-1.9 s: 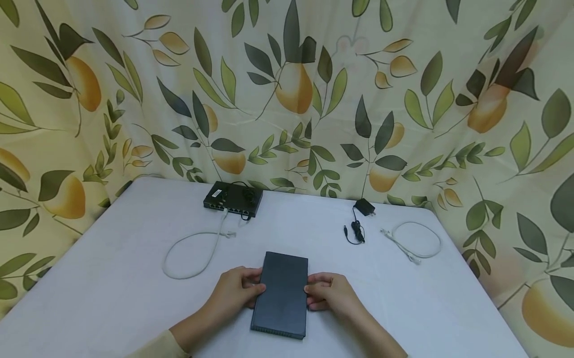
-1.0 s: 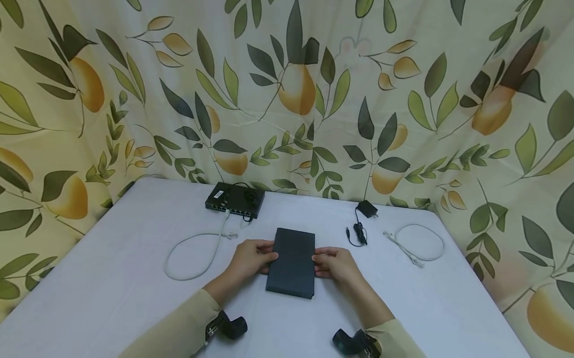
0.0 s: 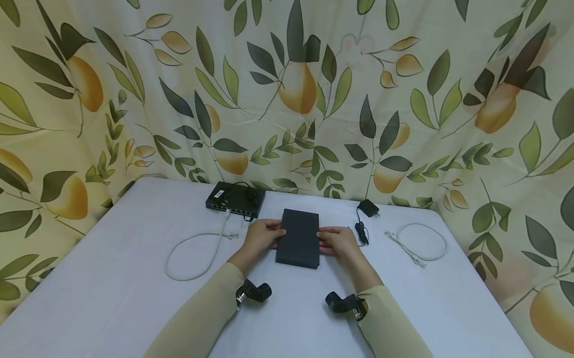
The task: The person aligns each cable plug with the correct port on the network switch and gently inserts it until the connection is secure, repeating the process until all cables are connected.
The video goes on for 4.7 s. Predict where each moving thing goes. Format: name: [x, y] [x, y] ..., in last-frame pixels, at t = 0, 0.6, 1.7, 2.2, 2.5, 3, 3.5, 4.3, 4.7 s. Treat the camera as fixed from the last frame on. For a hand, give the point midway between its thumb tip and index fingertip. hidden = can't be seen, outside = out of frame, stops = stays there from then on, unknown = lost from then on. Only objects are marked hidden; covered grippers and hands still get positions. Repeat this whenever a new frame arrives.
dark gray network switch: [299, 238] [300, 233] [300, 234] [309, 238] stops
left hand: [294, 227] [295, 222] [298, 208] [294, 218] [294, 222] [294, 222] [304, 215] [295, 224] [292, 228]
right hand: [328, 232] [330, 235] [328, 247] [344, 245] [350, 245] [344, 252] [345, 253] [348, 246] [346, 242]

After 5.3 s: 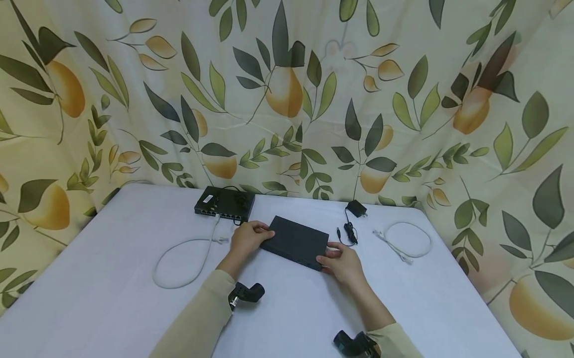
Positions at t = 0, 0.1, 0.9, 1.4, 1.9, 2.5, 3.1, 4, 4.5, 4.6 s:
right hand: [332, 251] [332, 250] [333, 236] [349, 231] [351, 234] [349, 243] [342, 254] [334, 262] [329, 260] [328, 260]

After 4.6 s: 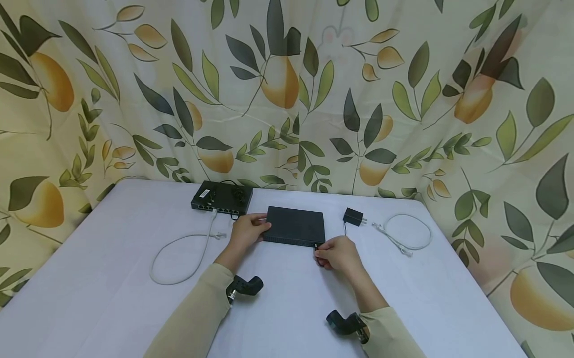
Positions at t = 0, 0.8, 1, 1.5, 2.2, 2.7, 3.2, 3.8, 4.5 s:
left hand: [279, 220] [279, 219] [279, 216] [283, 209] stops
right hand: [327, 255] [323, 252] [322, 255] [323, 254] [323, 252] [333, 242] [373, 223] [375, 220] [370, 219]

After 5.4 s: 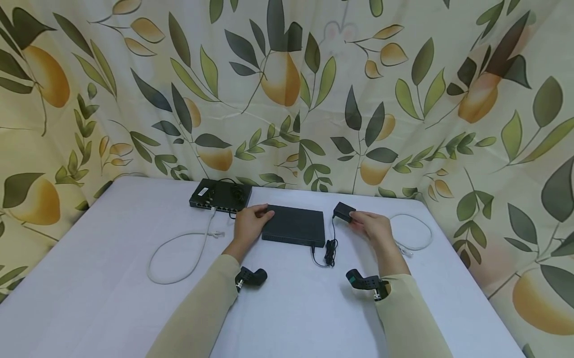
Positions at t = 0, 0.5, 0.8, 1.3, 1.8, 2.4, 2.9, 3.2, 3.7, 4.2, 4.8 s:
black power adapter with cord: [343, 214] [329, 215] [320, 217] [314, 218] [306, 217] [292, 216] [287, 217] [287, 217] [291, 228] stops
right hand: [362, 214] [348, 214] [340, 215] [335, 217] [328, 215] [313, 214] [308, 213] [309, 213] [329, 211] [331, 222] [331, 232]

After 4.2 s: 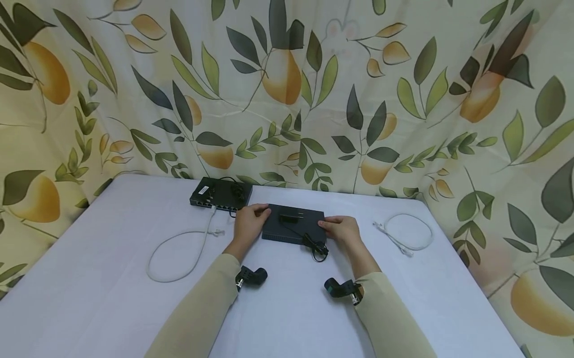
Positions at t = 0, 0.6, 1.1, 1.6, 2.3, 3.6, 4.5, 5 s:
dark gray network switch: [294, 225] [293, 233] [293, 239] [294, 239] [295, 238] [297, 239] [293, 239] [290, 239]
left hand: [280, 206] [279, 213] [280, 219] [277, 219] [273, 240] [277, 218] [281, 214] [284, 213]
right hand: [331, 221] [332, 232] [336, 226] [330, 225] [330, 225] [334, 248] [323, 253] [318, 253]

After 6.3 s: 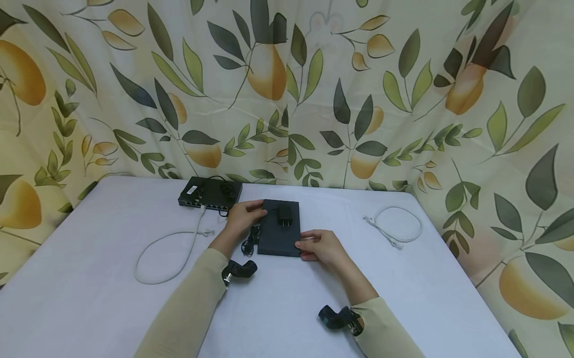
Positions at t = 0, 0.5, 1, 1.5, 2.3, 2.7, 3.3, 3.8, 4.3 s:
white coiled ethernet cable: [395, 226] [395, 226] [395, 226] [394, 225] [394, 228] [383, 229] [365, 235] [356, 233] [352, 231]
right hand: [307, 240] [333, 229] [380, 212] [387, 226] [387, 225] [375, 225] [355, 230] [348, 236] [339, 239]

